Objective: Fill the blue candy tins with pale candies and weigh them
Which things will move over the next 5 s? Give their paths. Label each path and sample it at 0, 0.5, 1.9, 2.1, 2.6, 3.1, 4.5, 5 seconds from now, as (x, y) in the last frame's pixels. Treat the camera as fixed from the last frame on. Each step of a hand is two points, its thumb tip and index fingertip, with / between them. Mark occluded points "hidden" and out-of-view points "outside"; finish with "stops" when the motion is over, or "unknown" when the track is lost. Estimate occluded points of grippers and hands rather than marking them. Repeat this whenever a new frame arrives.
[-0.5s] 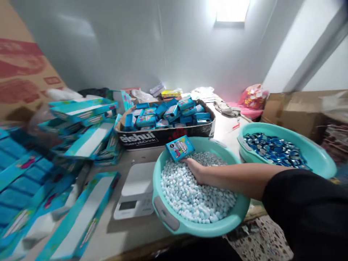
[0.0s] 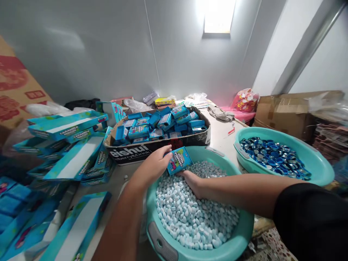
blue candy tin: (179, 160) (177, 164) (195, 202) (191, 183) (189, 184) (192, 186) (188, 187) (186, 186)
handful of pale candies: hidden hidden (190, 151) (188, 152) (179, 154) (181, 155) (179, 164) (180, 165)
left hand: (172, 156)/(173, 147) (169, 164)/(163, 148) (190, 194)/(185, 174) (186, 184)/(181, 168) (181, 185)/(177, 170) (179, 184)/(174, 174) (179, 179)/(175, 177) (179, 179)/(170, 169)

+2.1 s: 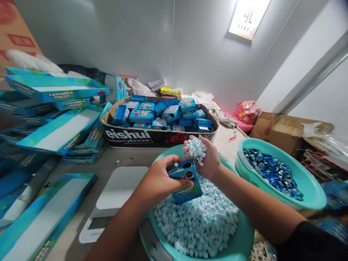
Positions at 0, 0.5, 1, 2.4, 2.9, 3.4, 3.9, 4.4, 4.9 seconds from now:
blue candy tin: (184, 181) (182, 181) (185, 184) (181, 184) (179, 183) (178, 180) (181, 175) (186, 175) (187, 175)
handful of pale candies: (196, 149) (188, 149) (192, 152) (189, 161) (190, 161) (185, 165) hidden hidden hidden
left hand: (193, 184)/(187, 165) (185, 183)/(181, 166) (182, 182)/(178, 169) (185, 176)/(180, 173) (184, 176)/(175, 163) (184, 178)/(184, 167) (182, 180)/(184, 167) (181, 178)/(183, 166) (182, 178)/(187, 166)
right hand: (198, 137)/(192, 136) (188, 135)/(183, 136) (192, 135)/(186, 140) (188, 148)/(187, 155) (182, 158)/(180, 166) (182, 160)/(180, 170) (181, 155)/(186, 173) (189, 144)/(184, 159) (191, 141)/(177, 156)

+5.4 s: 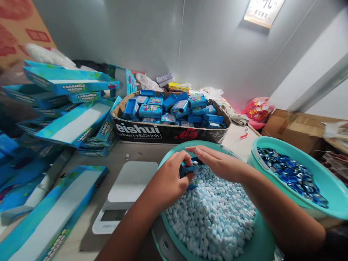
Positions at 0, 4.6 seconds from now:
blue candy tin: (189, 172) (187, 151)
left hand: (191, 174)/(191, 167) (191, 158)/(183, 144)
right hand: (196, 153)/(187, 159) (200, 210)/(196, 164)

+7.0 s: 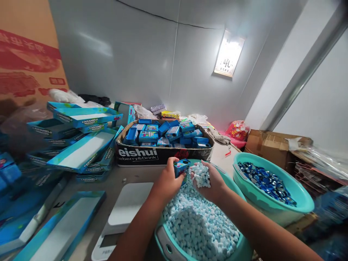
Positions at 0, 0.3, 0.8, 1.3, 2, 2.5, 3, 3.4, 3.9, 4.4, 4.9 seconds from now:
blue candy tin: (181, 167) (186, 171) (188, 174) (189, 176) (191, 176) (190, 176) (190, 177) (188, 173) (188, 175) (185, 174) (186, 172)
handful of pale candies: hidden (204, 161) (205, 157) (203, 156) (204, 158) (203, 158) (200, 159) (199, 158) (197, 162) (194, 165) hidden
left hand: (183, 173)/(179, 162) (186, 178)/(184, 166) (189, 182)/(189, 170) (190, 183)/(189, 171) (190, 180)/(193, 173) (191, 180)/(195, 171) (190, 180)/(195, 170) (189, 176)/(193, 168) (190, 177)/(193, 168) (189, 176)/(191, 168) (189, 175)/(191, 166)

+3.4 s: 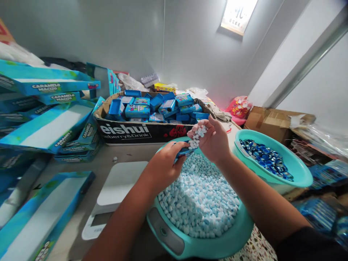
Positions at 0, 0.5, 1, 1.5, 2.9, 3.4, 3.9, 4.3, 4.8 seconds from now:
blue candy tin: (184, 152) (184, 154) (181, 154) (182, 151) (133, 152) (122, 168) stops
blue candy tin: hidden hidden hidden hidden hidden hidden hidden (210, 160) (183, 149)
handful of pale candies: (198, 135) (195, 140) (192, 143) hidden hidden hidden hidden hidden hidden
left hand: (185, 156)/(190, 146) (186, 157)/(191, 147) (185, 156)/(188, 147) (185, 155)/(188, 144) (140, 151)/(131, 135) (71, 187)/(58, 175) outside (215, 176)/(209, 137) (185, 153)/(177, 143)
right hand: (209, 114)/(203, 124) (208, 115)/(199, 127) (209, 115)/(199, 127) (203, 118)/(193, 131) (195, 116)/(195, 121) (191, 128)/(194, 120) unknown

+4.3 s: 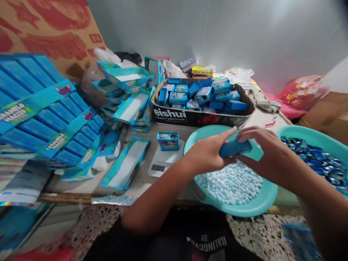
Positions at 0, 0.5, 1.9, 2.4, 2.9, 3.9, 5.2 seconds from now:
blue candy tin: (235, 148) (212, 135) (211, 132) (212, 134) (205, 126) (218, 146) (217, 144)
handful of pale candies: hidden hidden hidden (210, 156) (219, 143) (241, 135) (229, 142)
left hand: (237, 161)/(238, 129) (213, 139)/(207, 130) (213, 139)/(206, 131) (210, 142)/(212, 131) (210, 133)/(205, 122) (216, 155)/(223, 143) (219, 154)/(223, 140)
right hand: (238, 155)/(236, 141) (199, 182)/(196, 162) (211, 147)/(205, 150) (208, 144)/(195, 149) (222, 132)/(216, 133) (251, 123)/(243, 124) (241, 127)/(227, 137)

